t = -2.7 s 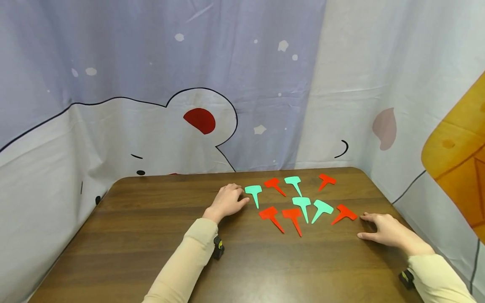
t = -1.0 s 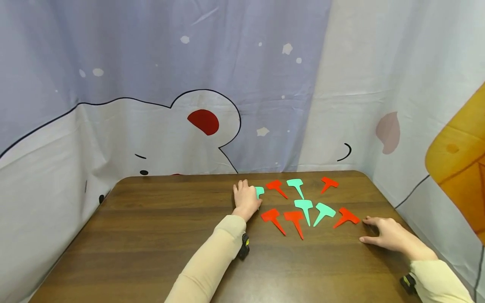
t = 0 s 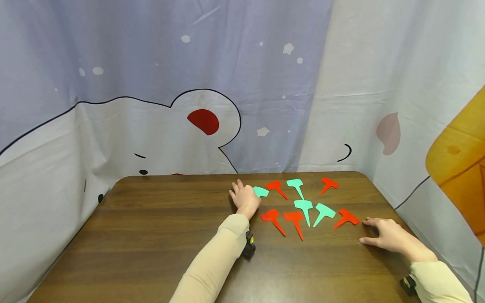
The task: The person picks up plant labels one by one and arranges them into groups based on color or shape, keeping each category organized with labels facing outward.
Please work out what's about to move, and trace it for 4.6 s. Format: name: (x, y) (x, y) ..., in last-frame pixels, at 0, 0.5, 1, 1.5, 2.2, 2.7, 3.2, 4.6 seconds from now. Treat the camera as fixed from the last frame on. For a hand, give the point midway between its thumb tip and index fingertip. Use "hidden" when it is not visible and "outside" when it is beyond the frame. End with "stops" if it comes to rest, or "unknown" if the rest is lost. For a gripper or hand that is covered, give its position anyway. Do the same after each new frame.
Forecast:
mint green T-shaped plant label: (260, 193) (260, 192) (261, 193) (261, 193) (253, 191) (245, 189) (236, 189) (210, 194)
left hand: (253, 195) (253, 199) (252, 199) (255, 201) (246, 200) (237, 198) (227, 199) (206, 203)

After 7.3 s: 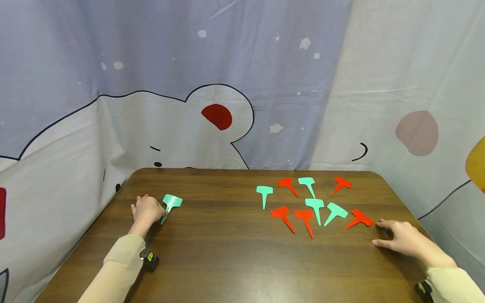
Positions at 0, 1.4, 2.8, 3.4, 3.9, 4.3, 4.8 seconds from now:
left hand: (166, 213) (162, 210) (160, 211) (164, 202) (171, 203) (174, 206) (174, 207)

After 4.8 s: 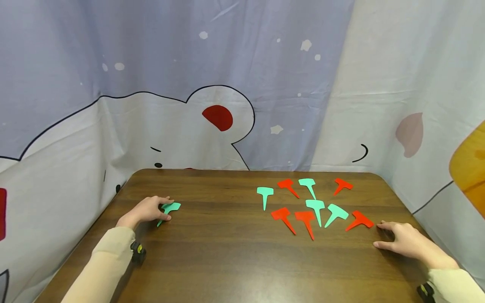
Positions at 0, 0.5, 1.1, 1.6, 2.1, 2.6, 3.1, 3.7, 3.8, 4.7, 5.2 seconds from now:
right hand: (373, 234) (373, 234) (373, 233) (365, 221) (342, 212) (322, 207) (302, 203) (280, 198) (278, 198) (264, 197) (263, 194)

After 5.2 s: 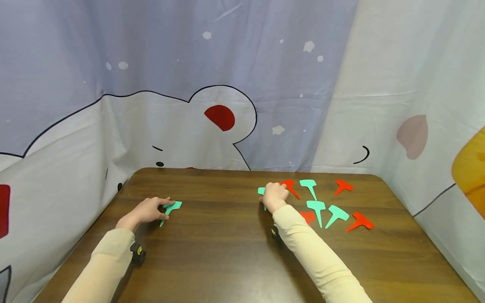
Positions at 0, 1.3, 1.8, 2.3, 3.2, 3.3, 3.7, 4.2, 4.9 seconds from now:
mint green T-shaped plant label: (262, 192) (261, 192) (261, 190) (257, 191) (242, 190) (240, 191) (231, 193) (215, 198) (202, 201)
right hand: (264, 194) (268, 194) (266, 194) (263, 193) (245, 197) (245, 197) (235, 200) (217, 205) (207, 209)

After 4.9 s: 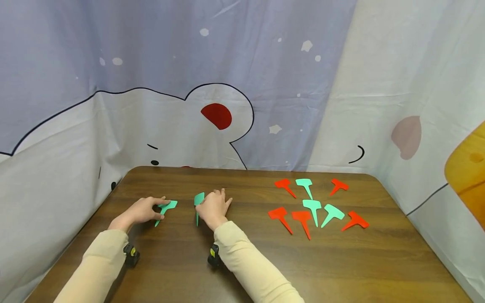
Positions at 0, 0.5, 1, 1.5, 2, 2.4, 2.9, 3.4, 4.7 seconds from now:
mint green T-shaped plant label: (199, 200) (193, 204) (191, 206) (188, 207) stops
right hand: (203, 208) (197, 211) (196, 210) (193, 210) (191, 209) (190, 208) (189, 209) (196, 203) (238, 184)

